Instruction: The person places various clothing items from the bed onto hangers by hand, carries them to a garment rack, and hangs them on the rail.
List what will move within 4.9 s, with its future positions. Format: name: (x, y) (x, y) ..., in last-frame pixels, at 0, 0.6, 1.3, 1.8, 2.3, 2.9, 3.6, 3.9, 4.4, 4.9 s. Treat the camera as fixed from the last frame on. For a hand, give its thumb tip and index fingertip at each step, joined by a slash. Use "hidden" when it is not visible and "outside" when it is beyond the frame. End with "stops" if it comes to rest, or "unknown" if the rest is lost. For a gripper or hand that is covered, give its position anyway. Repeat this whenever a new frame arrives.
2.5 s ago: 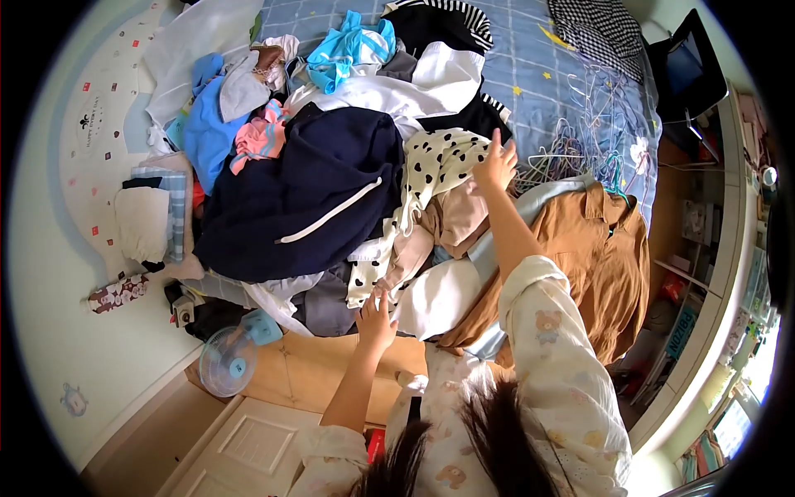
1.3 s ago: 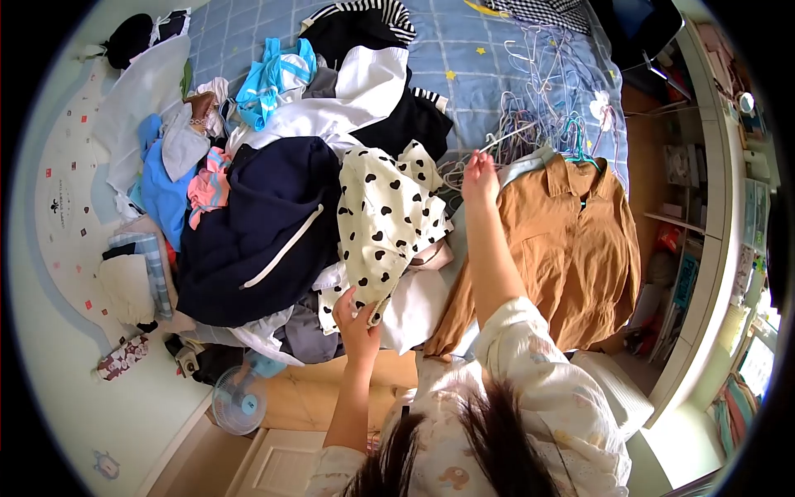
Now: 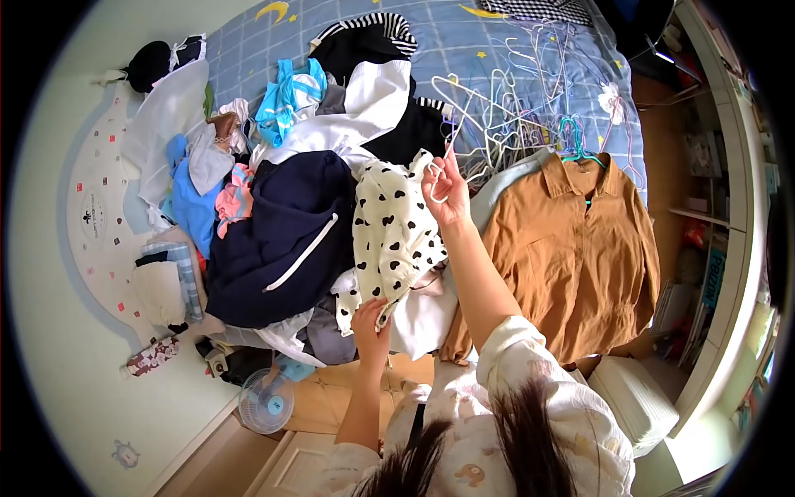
cream pants with black hearts: (393, 230) (387, 219) (379, 244) (374, 257) (352, 301) (295, 424) outside outside outside outside
white wire hanger: (465, 130) (342, 187) (407, 150) (416, 226) (404, 260) (399, 296) (273, 313) (409, 412) (431, 435) hidden
purple hanger: hidden (395, 169) (384, 153) hidden hidden hidden hidden hidden hidden hidden
tangled white wire hangers: (497, 124) (420, 141) (429, 139) (422, 164) (427, 204) (425, 232) (428, 213) stops
left hand: (388, 315)/(385, 304) (387, 320)/(383, 311) (379, 321)/(375, 312) (361, 332)/(356, 318) (329, 355)/(322, 345) (224, 426)/(223, 421) (124, 496)/(109, 477) outside/(107, 470) outside unknown
right hand: (451, 158)/(448, 144) (352, 275)/(338, 249) (389, 165)/(378, 166) (427, 280)/(411, 269) (416, 309)/(400, 298) (425, 336)/(407, 325) (388, 395)/(373, 378) (497, 451)/(489, 449) (503, 465)/(496, 458) outside

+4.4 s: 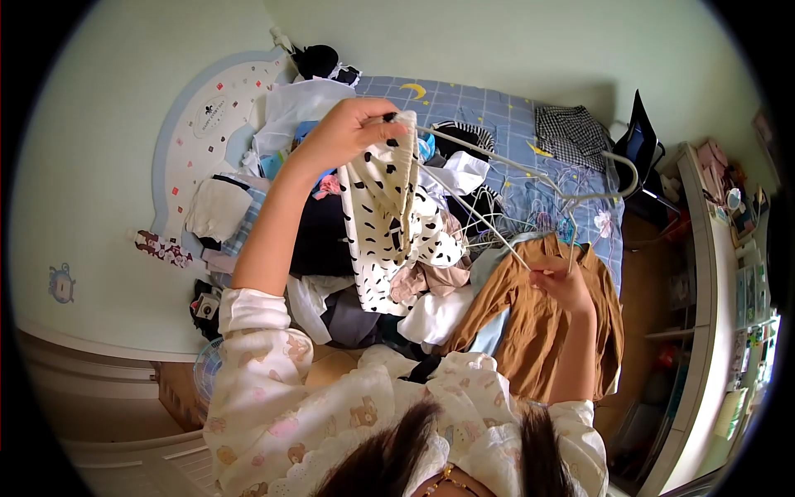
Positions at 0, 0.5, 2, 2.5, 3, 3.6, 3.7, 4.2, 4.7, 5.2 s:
cream pants with black hearts: (388, 209) (417, 204) (400, 250) (237, 351) outside outside outside (539, 378) (529, 321) (527, 319)
white wire hanger: (515, 193) (518, 100) (447, 167) hidden hidden hidden hidden (599, 319) (551, 257) (550, 254)
beige short-sleeved shirt: (430, 276) (430, 276) (430, 276) (430, 276) (430, 276) (430, 276) (430, 276) (430, 276) (430, 276) (433, 244)
left hand: (403, 130)/(392, 132) (415, 86)/(373, 99) (319, 194)/(296, 197) (130, 223)/(131, 227) unknown
right hand: (533, 274)/(529, 268) (530, 217)/(549, 203) (565, 221)/(581, 176) (438, 155)/(440, 125) unknown

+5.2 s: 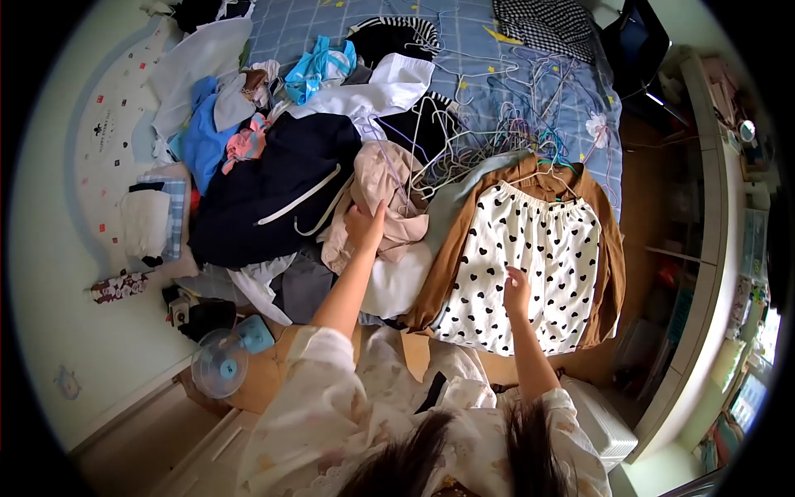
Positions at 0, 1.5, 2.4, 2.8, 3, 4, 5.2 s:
beige short-sleeved shirt: (379, 201) (248, 232) (161, 306) (171, 428) (172, 460) (291, 282) (324, 253)
purple hanger: (395, 149) (395, 149) (395, 149) (395, 149) (395, 149) (395, 149) (405, 162)
left hand: (380, 204)/(361, 208) (156, 237)/(186, 222) (47, 321)/(46, 293) (117, 485)/(106, 470) unknown
right hand: (508, 279)/(507, 268) (236, 191)/(247, 191) (144, 447)/(102, 452) (205, 476)/(184, 466) outside (310, 262)/(300, 247) (380, 231)/(393, 215)

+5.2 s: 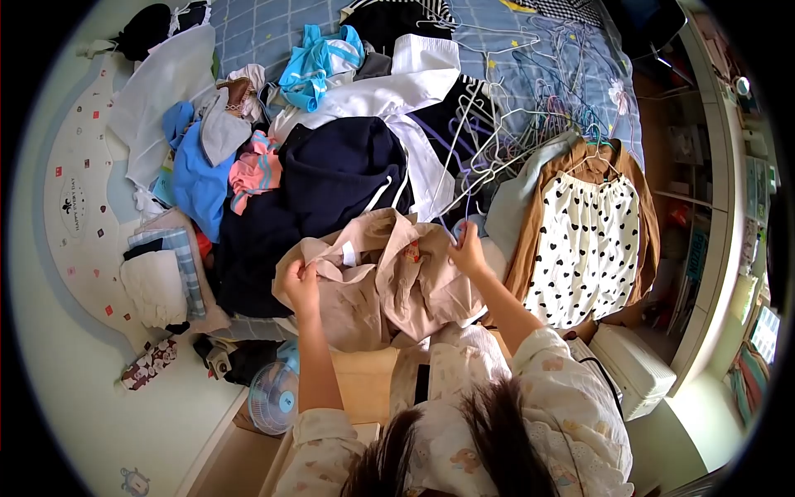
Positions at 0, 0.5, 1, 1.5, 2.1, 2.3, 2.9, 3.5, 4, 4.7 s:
beige short-sleeved shirt: (385, 276) (379, 283) (373, 290) (367, 347) (374, 444) (345, 460) outside outside outside outside
purple hanger: (470, 168) (386, 160) (359, 161) (357, 238) (394, 360) (376, 417) outside outside outside outside
tangled white wire hangers: (484, 149) (445, 136) (437, 133) (453, 138) stops
left hand: (311, 261)/(306, 258) (309, 269)/(305, 266) (302, 273)/(301, 271) (400, 348)/(385, 315) (317, 432)/(314, 427) (270, 444)/(258, 442) outside outside outside outside
right hand: (451, 246)/(461, 226) (418, 229)/(426, 203) (418, 216)/(425, 191) (384, 285)/(388, 281) (431, 366)/(429, 360) (452, 462)/(451, 453) outside outside outside unknown

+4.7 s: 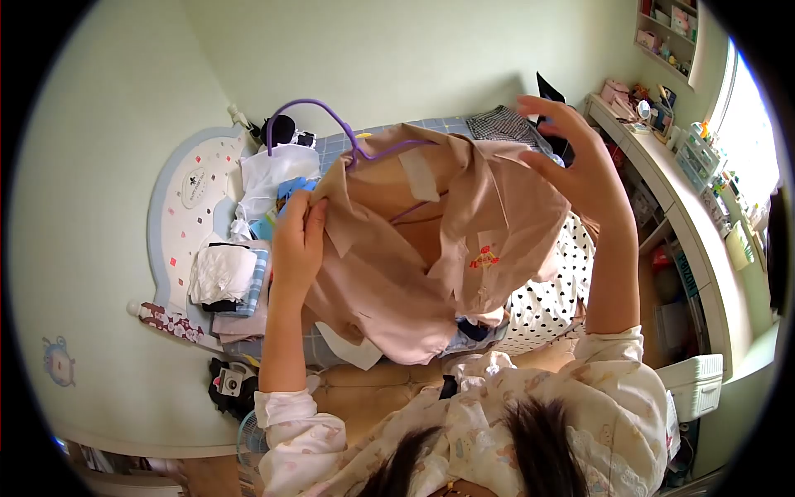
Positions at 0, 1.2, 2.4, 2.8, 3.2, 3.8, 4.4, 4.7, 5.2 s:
beige short-sleeved shirt: (422, 248) (432, 277) (439, 263) (441, 262) (477, 260) (573, 295) (544, 269) (557, 264) (557, 264)
purple hanger: (379, 171) (412, 210) (421, 186) (417, 177) (493, 171) (638, 189) (546, 160) hidden hidden
left hand: (323, 200)/(317, 208) (345, 222)/(333, 234) (348, 219)/(341, 225) (335, 201)/(331, 212) (405, 199)/(397, 201) (536, 221)/(530, 210) (512, 184)/(504, 169) (468, 243)/(462, 222) (373, 252)/(365, 233)
right hand: (522, 162)/(515, 115) (511, 183)/(511, 193) (515, 189)/(511, 177) (529, 184)/(528, 169) (572, 185)/(573, 178) (670, 217)/(669, 210) (570, 158)/(571, 151) (519, 220)/(517, 216) (480, 276)/(475, 275)

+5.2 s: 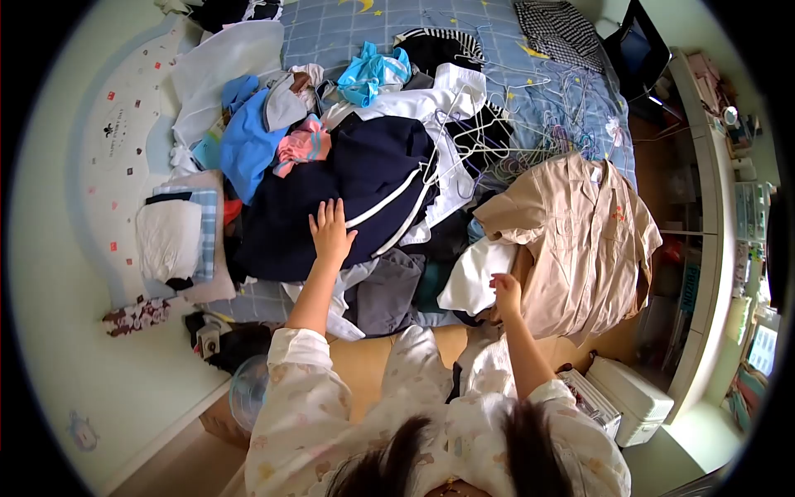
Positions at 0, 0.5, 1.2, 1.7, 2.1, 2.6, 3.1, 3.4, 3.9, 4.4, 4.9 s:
navy hoodie with white drawstrings: (338, 193) (351, 234) (365, 245) (454, 338) (477, 382) (432, 406) (379, 287) (393, 259) (389, 258) (392, 252) (385, 265)
tangled white wire hangers: (470, 149) (470, 149) (470, 149) (470, 149) (470, 149) (470, 149) (470, 149) (470, 149) (470, 149) (462, 141) (420, 146)
left hand: (353, 231)/(341, 203) (366, 346)/(362, 342) (411, 321)/(393, 284) outside/(451, 466) outside outside (236, 375)/(222, 369) (312, 276)/(301, 271) (334, 285)/(317, 267) (369, 251)/(335, 234) (355, 248)/(340, 240)
right hand: (498, 281)/(492, 276) (447, 248)/(437, 250) (445, 283)/(437, 259) (589, 402)/(558, 401) (551, 458)/(596, 422) (571, 469)/(578, 462) (517, 315)/(531, 289) (446, 252)/(444, 245) (459, 239)/(454, 236) (475, 156)/(475, 162) (416, 198)/(415, 189)

